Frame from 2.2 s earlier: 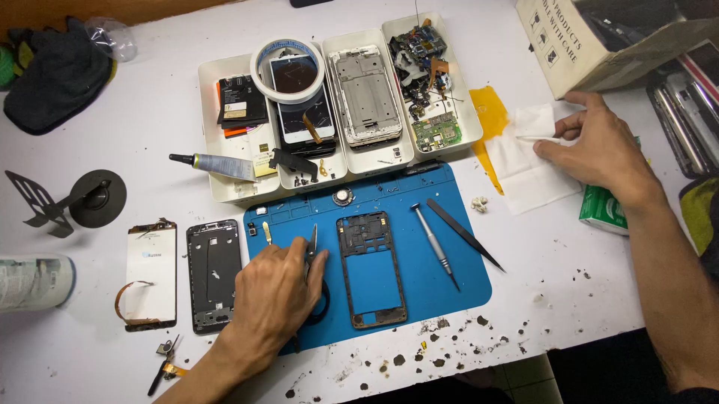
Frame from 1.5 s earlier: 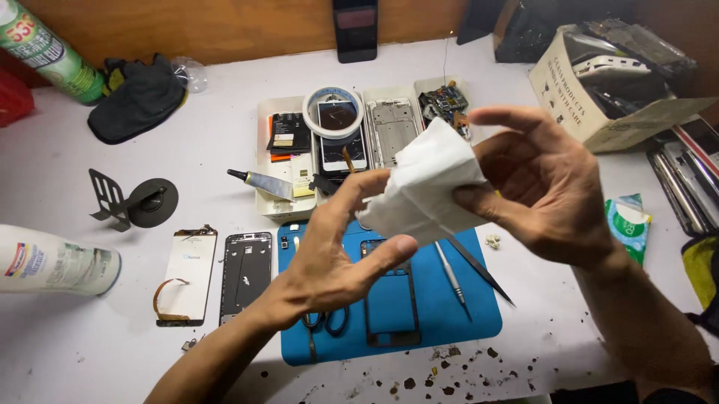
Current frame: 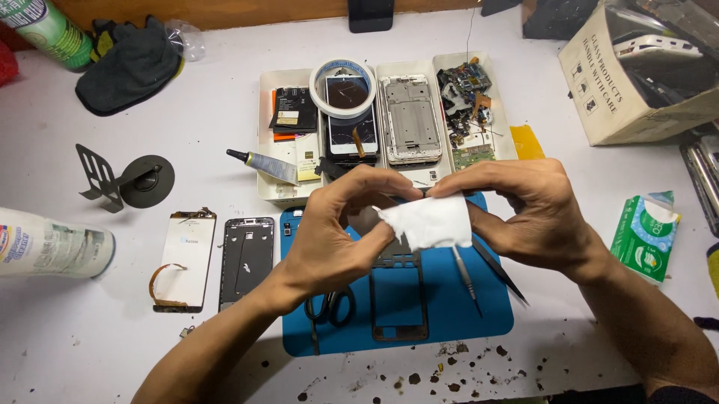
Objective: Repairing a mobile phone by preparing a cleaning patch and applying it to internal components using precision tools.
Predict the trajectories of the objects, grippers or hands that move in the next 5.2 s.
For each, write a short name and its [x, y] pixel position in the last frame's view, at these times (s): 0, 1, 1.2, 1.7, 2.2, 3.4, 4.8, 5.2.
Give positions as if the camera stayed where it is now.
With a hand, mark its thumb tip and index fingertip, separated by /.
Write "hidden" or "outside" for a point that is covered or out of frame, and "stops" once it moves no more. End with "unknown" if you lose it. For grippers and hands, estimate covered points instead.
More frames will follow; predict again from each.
white tissue patch: [429, 222] [351, 166] [351, 163] [350, 169] [376, 190] [411, 232] [404, 234] [406, 236]
black-handled scissors: [330, 299] [330, 283] [330, 280] [366, 304] [527, 214] [510, 233] [505, 233] [501, 239]
left hand: [388, 223]/[410, 189] [340, 165]/[329, 132] [342, 165]/[331, 132] [341, 165]/[321, 135] [353, 187]/[371, 172] [426, 247]/[433, 198] [423, 244]/[431, 195] [426, 250]/[435, 198]
right hand: [444, 207]/[437, 190] [318, 294]/[337, 284] [332, 293]/[333, 288] [367, 325]/[357, 268] [539, 243]/[494, 200] [514, 268]/[470, 232] [517, 250]/[476, 228] [513, 265]/[470, 235]

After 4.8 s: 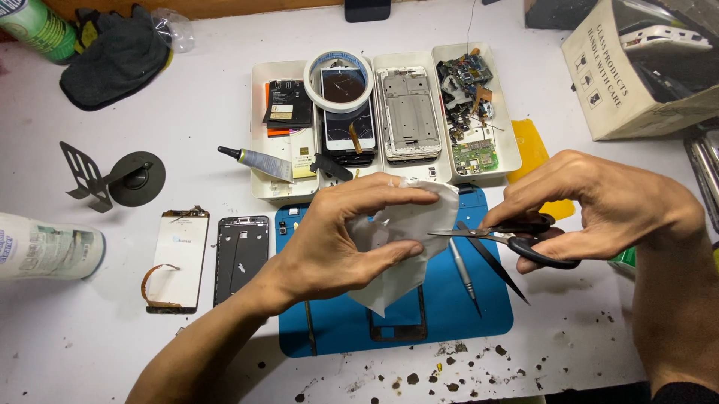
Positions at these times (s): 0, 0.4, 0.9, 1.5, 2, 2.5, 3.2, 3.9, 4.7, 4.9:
white tissue patch: [404, 238] [406, 240] [403, 238] [406, 223] [413, 231] [416, 235] [418, 237] [420, 238] [425, 243] [426, 243]
black-handled scissors: [510, 239] [507, 246] [507, 241] [499, 242] [495, 245] [492, 250] [486, 248] [483, 250] [472, 259] [473, 256]
left hand: [424, 248]/[432, 197] [427, 255]/[436, 201] [423, 251]/[432, 197] [426, 247]/[431, 197] [434, 254]/[438, 205] [434, 259]/[441, 212] [433, 260]/[442, 214] [435, 264]/[446, 218] [441, 271]/[451, 220] [442, 269]/[452, 217]
right hand: [521, 254]/[478, 230] [517, 269]/[472, 237] [517, 274]/[474, 235] [511, 261]/[468, 236] [503, 276]/[463, 241] [501, 283]/[461, 243] [498, 277]/[460, 240] [496, 279]/[458, 242] [482, 295]/[503, 254] [484, 293]/[497, 257]

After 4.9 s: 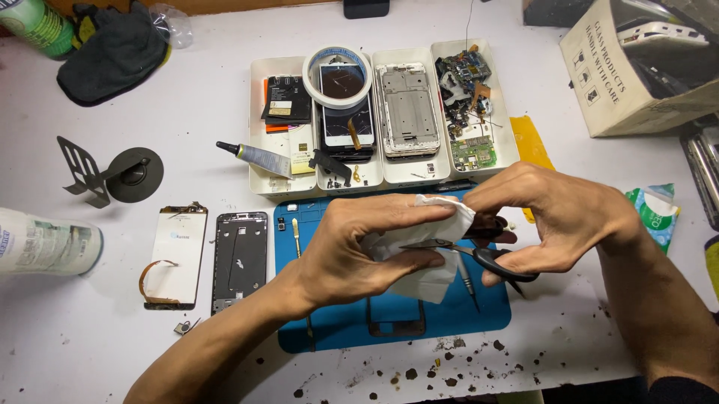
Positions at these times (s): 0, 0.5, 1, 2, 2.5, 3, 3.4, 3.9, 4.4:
white tissue patch: [425, 236] [424, 234] [429, 235] [427, 209] [390, 164] [387, 157] [392, 160] [411, 170] [339, 202]
larger white tissue piece: hidden hidden hidden hidden [397, 243] [395, 240] [396, 244] [437, 245] [540, 165]
black-handled scissors: [472, 249] [463, 249] [460, 253] [485, 253] [546, 215] [552, 233] [546, 235] stops
left hand: [441, 262]/[451, 210] [439, 262]/[449, 210] [441, 266]/[452, 211] [431, 267]/[432, 191] [404, 223]/[391, 148] [401, 216]/[382, 141] [405, 217]/[390, 141] [427, 228]/[410, 155] [345, 206]/[333, 183]
right hand: [483, 285]/[495, 250] [476, 284]/[479, 252] [468, 286]/[473, 252] [510, 283]/[459, 218] [547, 238]/[557, 209] [541, 248]/[558, 234] [544, 252]/[548, 248] [446, 247]/[437, 226] [558, 204]/[541, 183]

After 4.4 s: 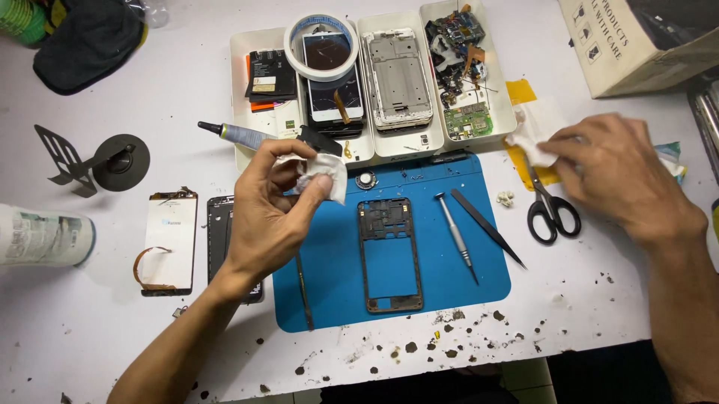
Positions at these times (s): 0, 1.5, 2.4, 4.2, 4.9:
white tissue patch: [324, 177] [374, 186] [371, 177] [393, 130] [414, 60]
larger white tissue piece: [537, 130] [550, 142] stops
white spray bottle with orange trigger head: [40, 237] [40, 237] [40, 237] [36, 239] [277, 172]
left hand: [330, 181]/[316, 158] [375, 187]/[368, 181] [370, 180]/[364, 165] outside [332, 160]/[356, 122]
right hand: [557, 171]/[538, 150] [384, 192]/[370, 147] [374, 187]/[366, 149] [401, 143]/[394, 113] [407, 102]/[416, 42]

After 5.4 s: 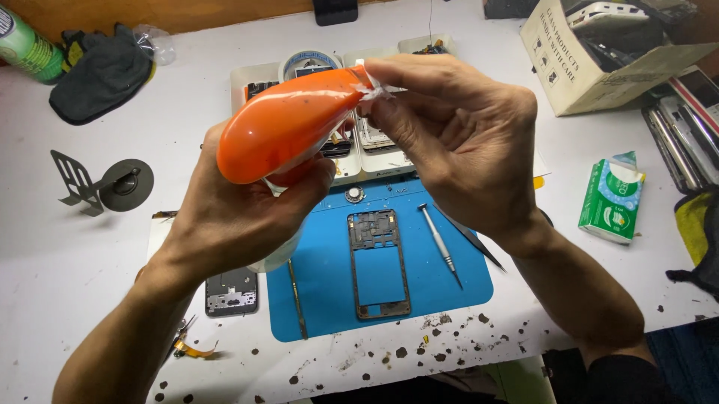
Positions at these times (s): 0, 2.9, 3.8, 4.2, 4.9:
white tissue patch: [377, 94] [436, 178] [397, 222] stops
white spray bottle with orange trigger head: [279, 180] [39, 214] stops
black tweezers: [476, 241] [476, 241] [461, 230] [456, 226] [460, 191]
left hand: [321, 165]/[335, 143] [29, 298]/[11, 313] [389, 230]/[396, 210] [380, 225]/[387, 216] [384, 226]/[387, 220]
right hand: [376, 110]/[369, 69] [445, 183]/[439, 159] [404, 236]/[399, 210] [454, 245]/[463, 218] [465, 223]/[449, 198]

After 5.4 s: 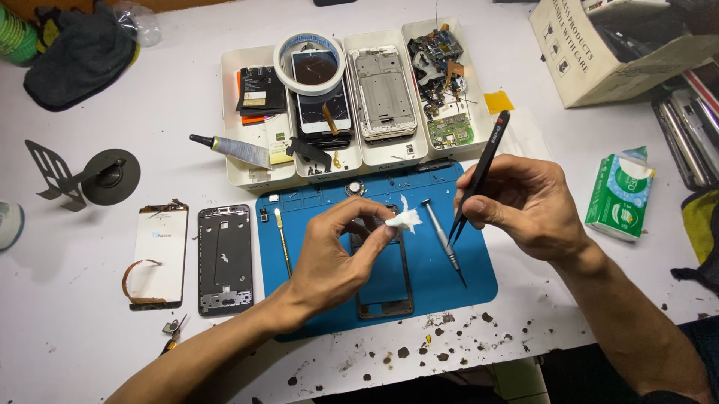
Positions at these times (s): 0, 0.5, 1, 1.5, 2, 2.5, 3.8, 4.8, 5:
black tweezers: [480, 175] [492, 179] [496, 183] [488, 196] [486, 197] [488, 198] [493, 209] [499, 214] [496, 221]
left hand: [392, 226]/[397, 222] [392, 228]/[398, 225] [390, 224]/[392, 220] [392, 225]/[397, 222] [393, 225]/[395, 221] [395, 223]/[388, 208] [386, 221]/[386, 204] [399, 221]/[396, 211] [399, 225]/[398, 215]
right hand: [464, 207]/[460, 184] [455, 204]/[467, 179] [464, 199]/[475, 183] [454, 206]/[470, 194] [447, 208]/[454, 196] [453, 208]/[457, 198] [455, 218]/[462, 209] [454, 223]/[463, 211] [451, 231]/[459, 218]

